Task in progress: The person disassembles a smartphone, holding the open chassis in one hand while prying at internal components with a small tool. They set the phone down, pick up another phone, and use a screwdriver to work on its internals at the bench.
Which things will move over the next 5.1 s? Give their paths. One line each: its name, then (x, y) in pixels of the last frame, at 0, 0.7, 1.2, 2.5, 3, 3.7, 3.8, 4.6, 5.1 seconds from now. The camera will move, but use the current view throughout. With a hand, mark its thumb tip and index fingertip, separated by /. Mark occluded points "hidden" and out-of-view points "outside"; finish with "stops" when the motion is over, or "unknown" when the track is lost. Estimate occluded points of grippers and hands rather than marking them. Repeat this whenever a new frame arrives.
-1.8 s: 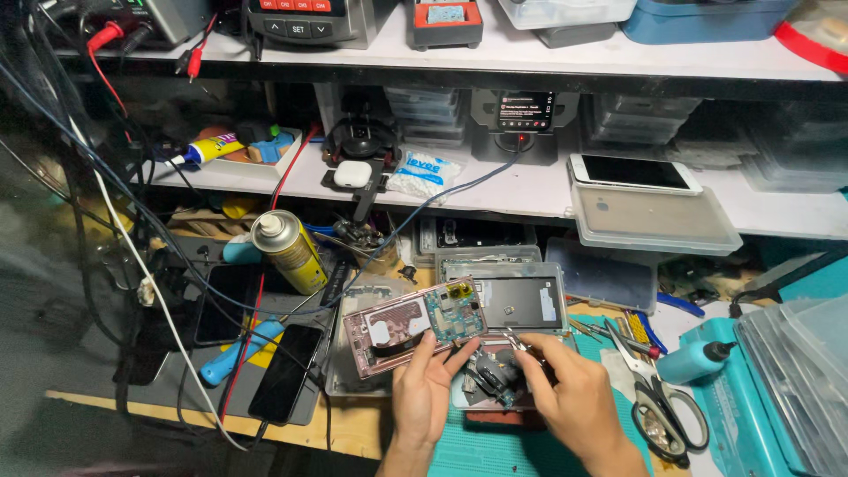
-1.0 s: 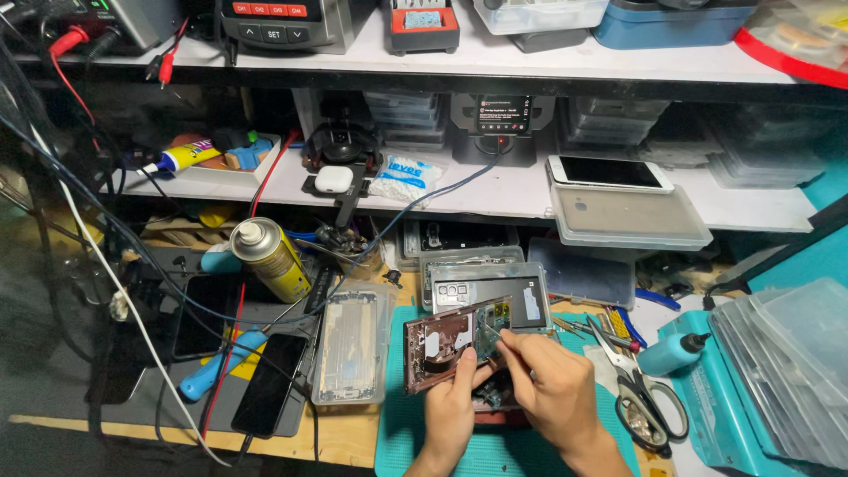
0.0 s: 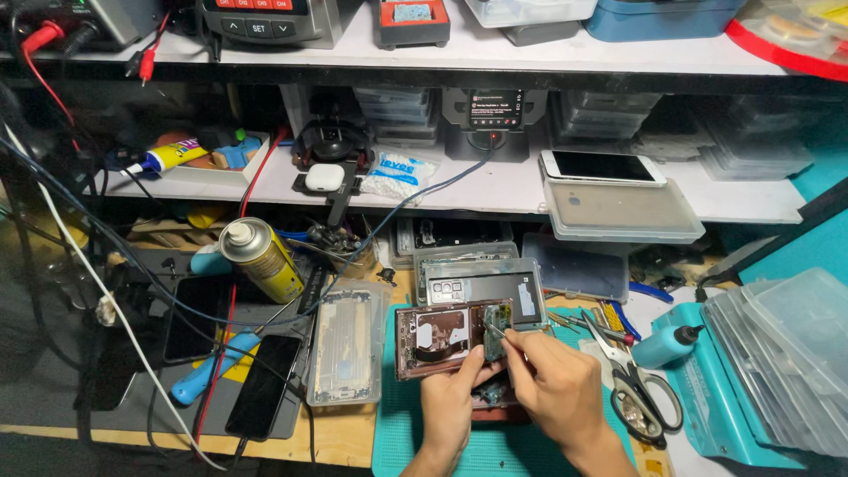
pink phone chassis: (453, 339) (428, 334) (430, 338) (431, 341) (430, 340) (430, 333) (433, 330) (442, 317) (443, 318)
green phone motherboard: (496, 331) (469, 314) (473, 315) (474, 317) (475, 314) (474, 325) (476, 324) (476, 337) (474, 340)
metal tweezers: (514, 347) (493, 360) (491, 355) (484, 351) (482, 350) (538, 331) (537, 332) (537, 352) (539, 350)
left hand: (476, 349)/(482, 333) (455, 338)/(458, 322) (457, 340)/(461, 324) (455, 341)/(464, 327) (455, 341)/(462, 325) (443, 338)/(466, 327) (446, 340)/(467, 330) (444, 322)/(456, 315) (445, 324)/(456, 316)
right hand: (509, 344)/(513, 336) (489, 366)/(492, 348) (486, 357)/(493, 344) (491, 362)/(490, 342) (490, 362)/(492, 349) (532, 333)/(534, 316) (532, 334)/(530, 319) (532, 354)/(522, 337) (530, 352)/(521, 344)

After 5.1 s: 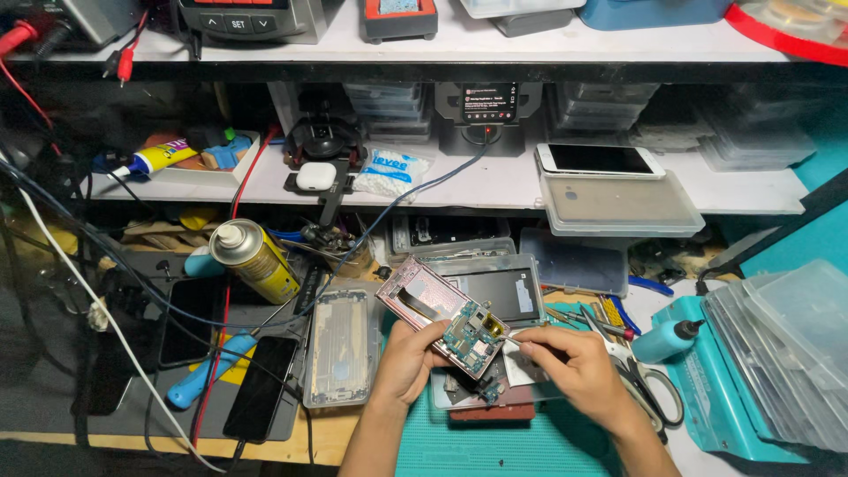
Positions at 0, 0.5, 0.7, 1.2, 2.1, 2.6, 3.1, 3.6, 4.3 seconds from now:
pink phone chassis: (441, 315) (432, 310) (430, 310) (450, 330) (361, 324) (364, 324) (380, 319) (439, 317) (474, 306)
green phone motherboard: (473, 337) (469, 325) (473, 314) (488, 309) (531, 310) (507, 343) (484, 360) stops
metal tweezers: (538, 346) (541, 340) (524, 341) (510, 317) (560, 323) (529, 345) (506, 358) (539, 314) (570, 303)
left hand: (443, 321)/(454, 312) (438, 316)/(449, 305) (446, 320)/(451, 309) (467, 336)/(471, 330) (386, 326)/(389, 313) (388, 330)/(390, 316) (399, 330)/(400, 313) (457, 340)/(466, 323) (450, 334)/(459, 309)
right hand: (529, 349)/(520, 340) (530, 344)/(524, 321) (515, 344)/(515, 331) (476, 329)/(486, 324) (523, 338)/(540, 327) (513, 363)/(516, 328) (501, 380)/(494, 342) (513, 319)/(507, 312) (554, 300)/(533, 298)

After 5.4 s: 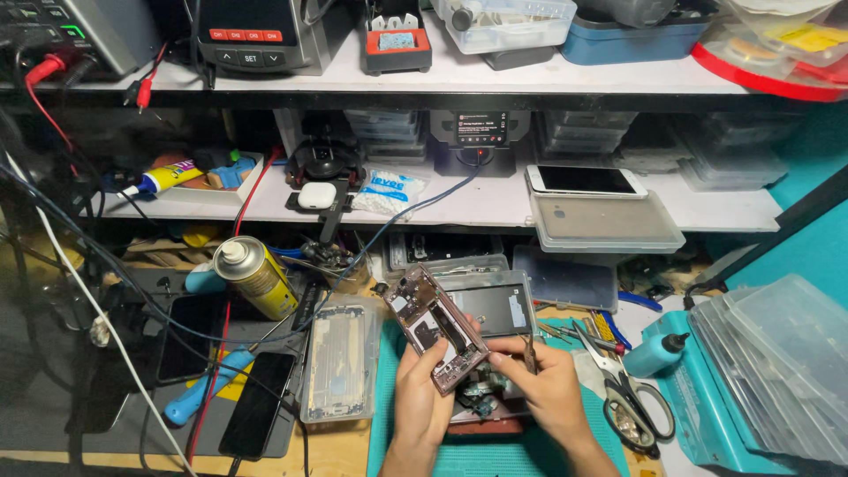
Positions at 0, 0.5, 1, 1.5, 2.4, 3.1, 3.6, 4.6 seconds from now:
pink phone chassis: (436, 327) (436, 332) (434, 330) (442, 329) (410, 319) (438, 312) (394, 305) (366, 320)
metal tweezers: (530, 355) (535, 352) (548, 349) (553, 344) (572, 344) (596, 358) (613, 366) (530, 347)
pink stylus pen: hidden hidden hidden (513, 341) (507, 335) (537, 340) (533, 326) (480, 344)
left hand: (442, 339)/(448, 311) (444, 341)/(440, 308) (448, 339)/(440, 312) (461, 344)/(455, 320) (429, 331)/(417, 304) (455, 342)/(453, 319) (410, 332)/(412, 308) (384, 340)/(385, 323)
right hand: (497, 359)/(489, 346) (496, 349)/(486, 350) (508, 343)/(498, 343) (520, 343)/(514, 342) (542, 349)/(535, 347) (554, 353)/(551, 344) (575, 353)/(573, 343) (512, 347)/(518, 334)

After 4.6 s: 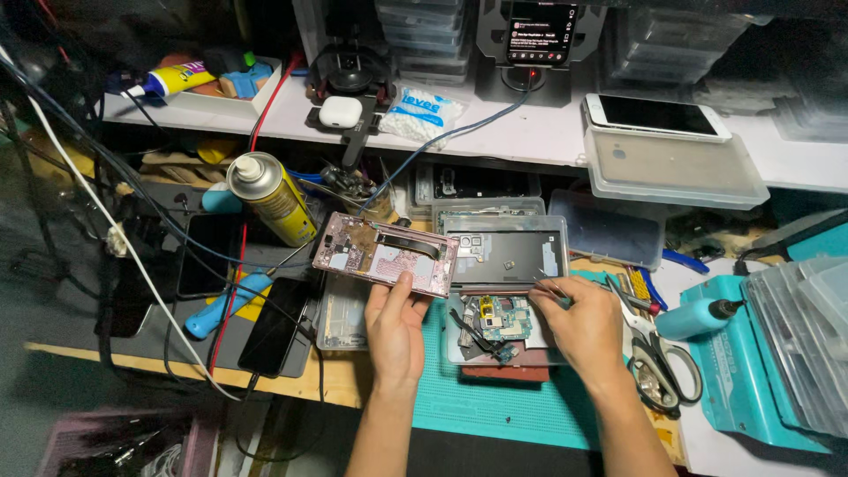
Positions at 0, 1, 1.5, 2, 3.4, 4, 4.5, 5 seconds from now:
pink phone chassis: (386, 254) (562, 251) (575, 269) (576, 262) (526, 308) (524, 322) (519, 324) (505, 319)
green phone motherboard: (504, 318) (512, 320) (478, 296) (511, 327) (441, 266) (507, 319) (512, 323) (496, 318)
metal tweezers: (554, 297) (658, 284) (681, 291) (681, 290) (622, 293) (593, 312) (590, 304) (599, 313)
left hand: (403, 277)/(405, 259) (513, 338)/(514, 294) (483, 325)/(484, 277) (499, 341)/(515, 288) (449, 290)/(434, 242) (509, 345)/(513, 310) (508, 338)/(509, 315) (443, 276)/(443, 275)
right hand: (535, 295)/(542, 283) (624, 284)/(615, 288) (647, 288)/(631, 284) (646, 286)/(629, 283) (592, 301)/(583, 309) (567, 323)/(575, 324) (563, 316)/(575, 318) (582, 319)/(585, 330)

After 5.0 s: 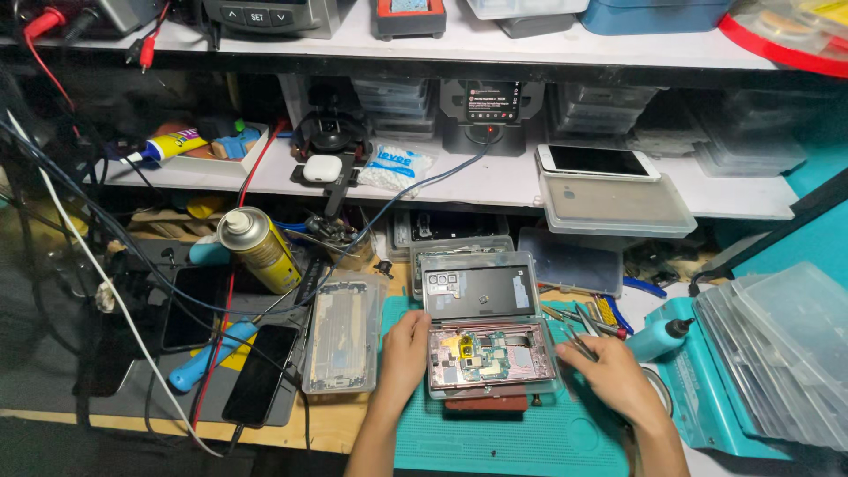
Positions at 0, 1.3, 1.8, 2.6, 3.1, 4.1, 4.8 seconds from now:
pink phone chassis: (489, 355) (468, 255) stops
green phone motherboard: (480, 355) (459, 257) stops
metal tweezers: (578, 343) (543, 259) (458, 323) (443, 328) (502, 314) (616, 265) (575, 307)
clear parts case with phone back cover: (485, 323) (468, 260) stops
clear hinged case for blue phone: (571, 262) (571, 262) (571, 262) (571, 262) (571, 262) (565, 263) (524, 345)
blue smartphone: (571, 265) (571, 265) (571, 265) (571, 265) (571, 265) (565, 264) (523, 351)
left hand: (426, 315)/(427, 315) (412, 222)/(409, 229) (385, 344)/(339, 309) (371, 347)/(331, 301) (404, 331)/(371, 294) (513, 351)/(508, 331) (493, 397)/(489, 318)
right hand: (562, 350)/(567, 362) (527, 264)/(537, 263) (447, 329)/(442, 326) (432, 335)/(427, 329) (489, 313)/(482, 304) (593, 256)/(605, 271) (566, 326)/(555, 323)

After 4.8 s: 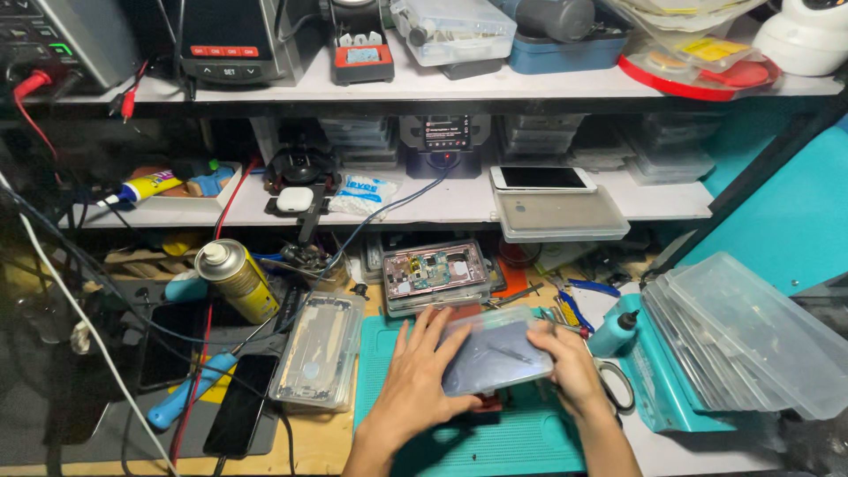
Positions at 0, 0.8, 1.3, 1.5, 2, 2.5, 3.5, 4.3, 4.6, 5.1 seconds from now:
metal tweezers: (545, 315) (498, 372) (560, 339) (556, 338) (547, 365) (531, 348) (520, 360) (499, 353) (506, 349) (502, 345)
clear hinged case for blue phone: (496, 351) (474, 341) (461, 358) stops
blue smartphone: (494, 356) (473, 343) (459, 358) (459, 358) (459, 358) (465, 358) (463, 321) (441, 328) stops
left hand: (473, 407)/(463, 330) (461, 395)/(444, 326) (436, 374)/(433, 338) (401, 316)/(388, 315) (436, 349)/(423, 336) (458, 410)/(456, 352) (430, 349)/(373, 311) (455, 347)/(439, 299) (461, 351)/(436, 298) (464, 353)/(434, 297)
right hand: (537, 334)/(527, 332) (472, 369)/(481, 394) (532, 340)/(537, 353) (530, 339)/(533, 339) (529, 373)/(534, 370) (508, 362)/(514, 344) (495, 342)/(498, 330) (470, 362)/(462, 332) (476, 359)/(468, 332) (474, 354)/(467, 333)

